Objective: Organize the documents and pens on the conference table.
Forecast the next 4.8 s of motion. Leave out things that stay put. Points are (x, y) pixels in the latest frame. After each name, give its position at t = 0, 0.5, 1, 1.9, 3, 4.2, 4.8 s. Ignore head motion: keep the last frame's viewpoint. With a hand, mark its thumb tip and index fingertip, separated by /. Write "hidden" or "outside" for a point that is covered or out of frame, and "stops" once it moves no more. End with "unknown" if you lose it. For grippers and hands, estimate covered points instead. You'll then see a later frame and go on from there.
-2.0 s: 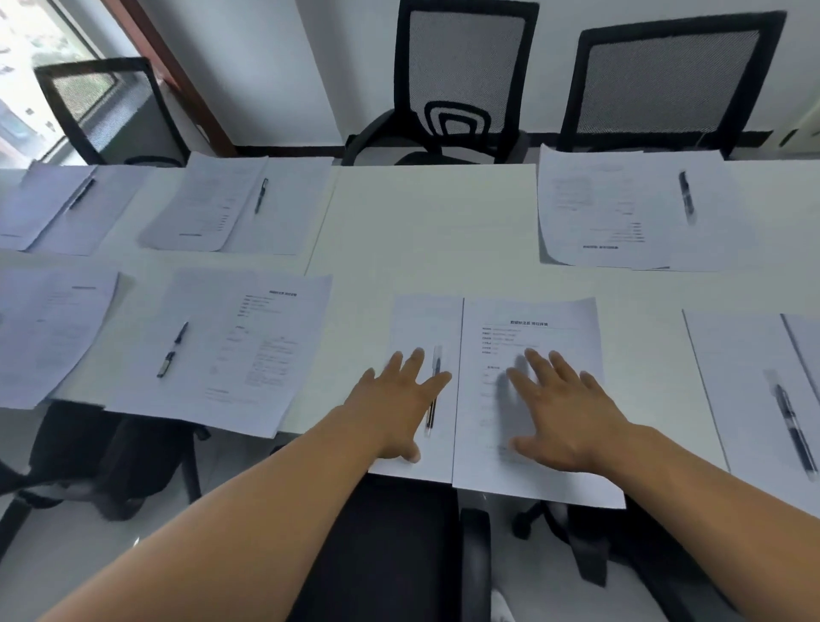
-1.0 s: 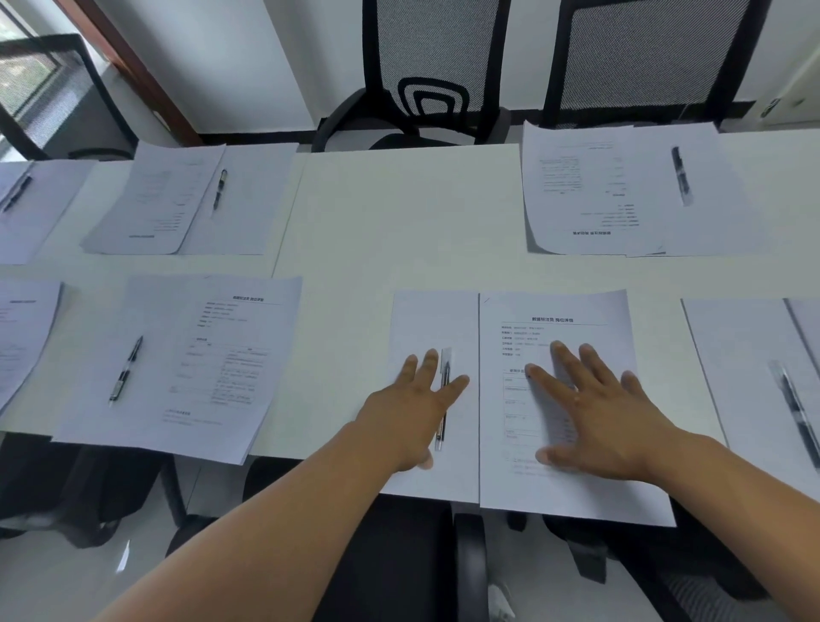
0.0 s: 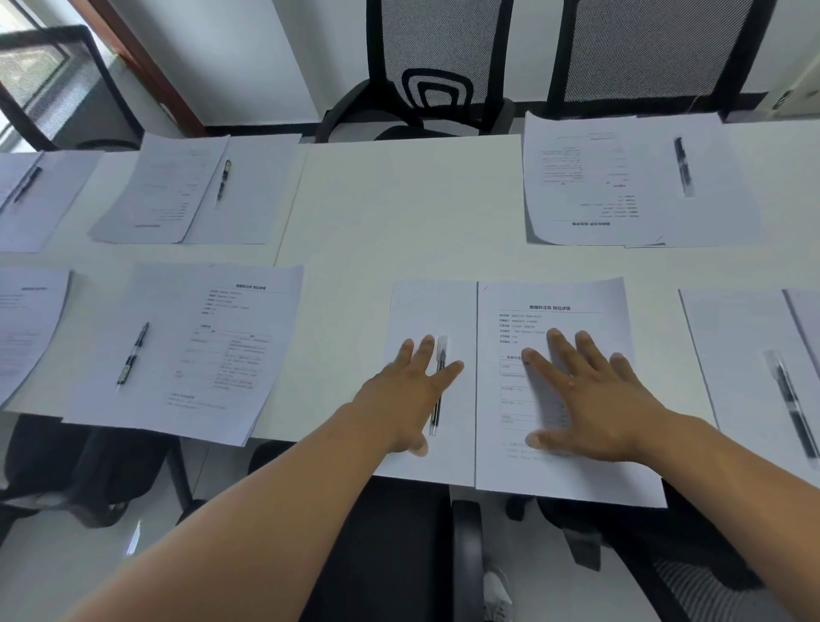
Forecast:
printed document: (561, 385) (557, 346) stops
left hand: (415, 443)/(457, 354) (399, 460)/(426, 359) (358, 484)/(365, 362) outside outside (39, 406)/(94, 337) (122, 394)/(168, 327)
right hand: (527, 433)/(530, 341) (505, 438)/(518, 341) (438, 454)/(448, 337) outside outside (90, 390)/(143, 322) (183, 390)/(201, 314)

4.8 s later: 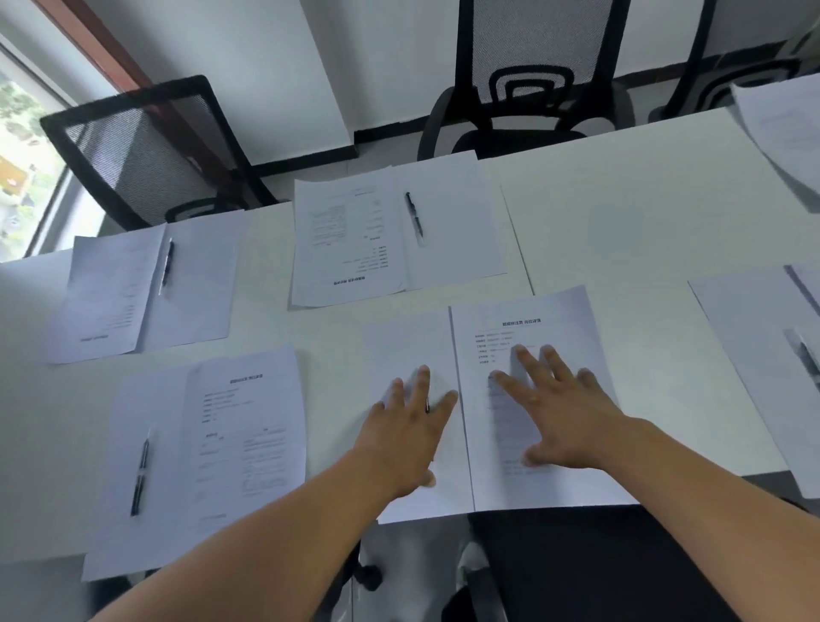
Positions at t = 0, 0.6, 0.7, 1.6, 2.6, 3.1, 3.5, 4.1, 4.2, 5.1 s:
printed document: (538, 400) (563, 397) (563, 397) (556, 394) (565, 347) stops
blank white sheet: (414, 413) (440, 417) (440, 416) (435, 412) (441, 415) stops
black pen in clear wrapper: (428, 413) (449, 417) stops
left hand: (426, 475)/(449, 387) (455, 471)/(471, 384) (455, 472)/(472, 384) (451, 475)/(471, 384) (345, 450)/(340, 342) (196, 472)/(170, 353) (26, 508)/outside outside outside (50, 562)/(85, 451)
right hand: (519, 454)/(497, 363) (561, 456)/(526, 365) (563, 456)/(526, 365) (556, 454)/(522, 363) (397, 410)/(401, 311) (257, 432)/(260, 316) (68, 494)/(87, 357) outside outside (116, 533)/(143, 436)

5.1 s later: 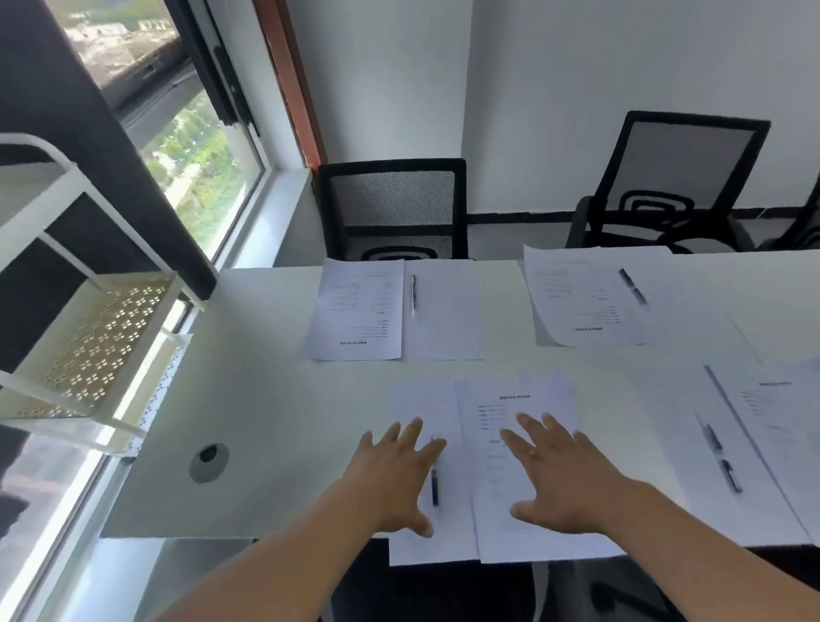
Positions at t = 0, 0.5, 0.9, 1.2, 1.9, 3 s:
printed document: (532, 464) (531, 465) (530, 464) (527, 461) (521, 458) (510, 457)
blank white sheet: (429, 472) (429, 469) (427, 470) (426, 467) (414, 461) (407, 461)
left hand: (429, 528)/(441, 432) (438, 536)/(459, 440) (442, 531)/(456, 439) (439, 525)/(454, 434) (421, 522)/(440, 433) (420, 523)/(433, 428)
right hand: (513, 504)/(505, 425) (523, 516)/(503, 435) (517, 517)/(497, 437) (515, 514)/(494, 434) (503, 510)/(486, 430) (493, 513)/(474, 433)

